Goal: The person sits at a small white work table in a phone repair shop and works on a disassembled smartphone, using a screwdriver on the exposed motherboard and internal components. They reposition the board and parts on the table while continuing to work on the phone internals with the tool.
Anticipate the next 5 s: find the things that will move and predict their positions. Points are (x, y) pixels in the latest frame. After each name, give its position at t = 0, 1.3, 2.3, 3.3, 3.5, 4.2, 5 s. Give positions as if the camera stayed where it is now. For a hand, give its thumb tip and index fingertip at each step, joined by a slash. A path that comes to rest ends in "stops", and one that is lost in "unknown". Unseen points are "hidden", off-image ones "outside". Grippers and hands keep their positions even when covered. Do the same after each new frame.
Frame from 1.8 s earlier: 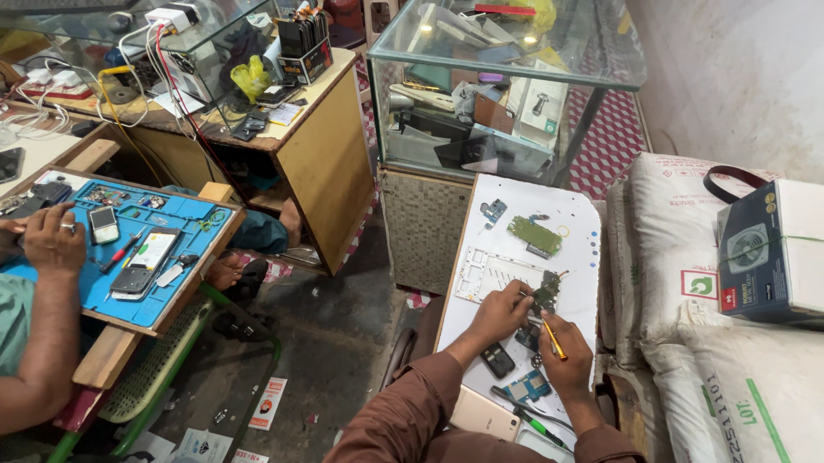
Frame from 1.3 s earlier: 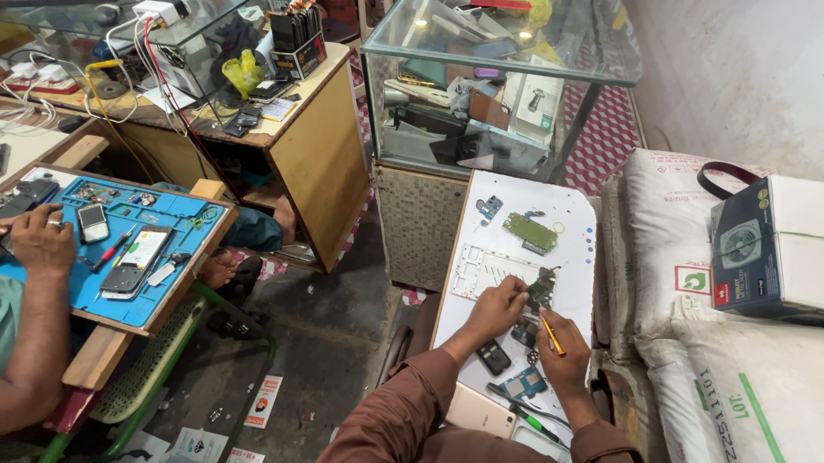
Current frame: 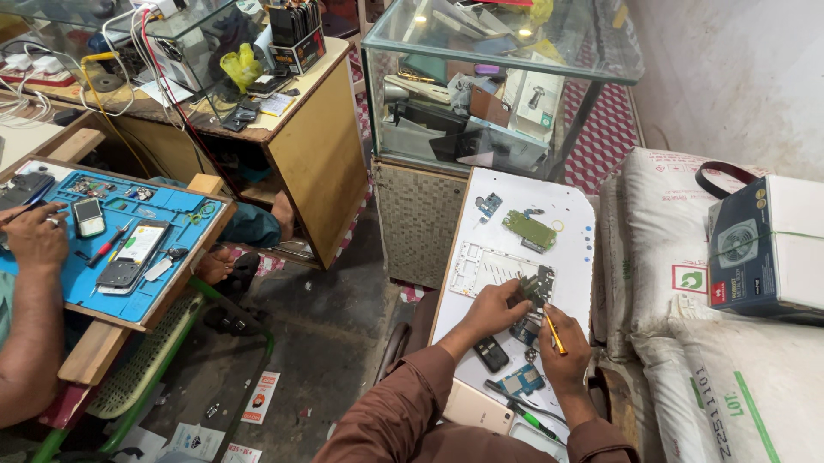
left hand: (529, 304)/(521, 299) (530, 295)/(524, 309) (532, 301)/(536, 290) stops

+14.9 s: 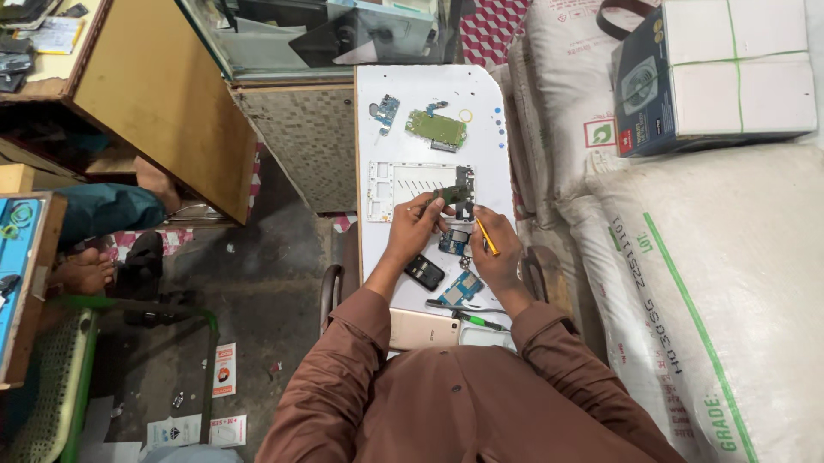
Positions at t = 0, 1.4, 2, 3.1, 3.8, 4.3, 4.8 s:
left hand: (441, 200)/(451, 204) (449, 205)/(454, 217) stops

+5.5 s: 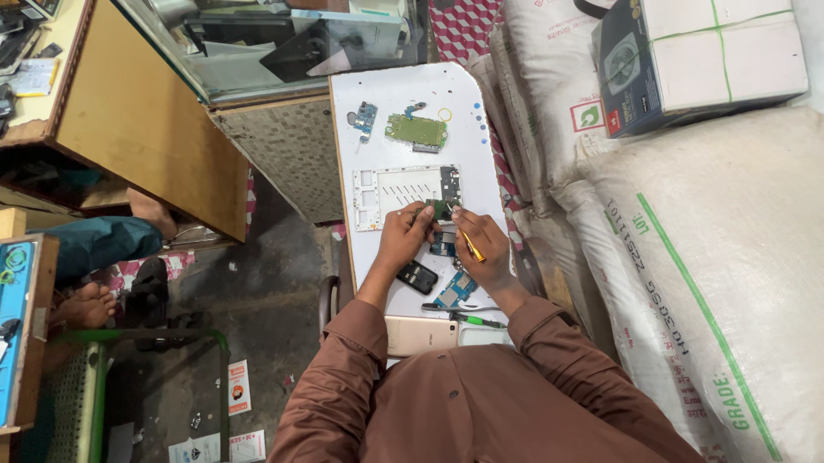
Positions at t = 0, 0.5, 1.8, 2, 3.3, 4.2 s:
left hand: (431, 208)/(438, 220) (428, 213)/(434, 219) (436, 233)/(431, 219) (439, 235)/(432, 217) (442, 226)/(445, 216) (440, 225)/(446, 217)

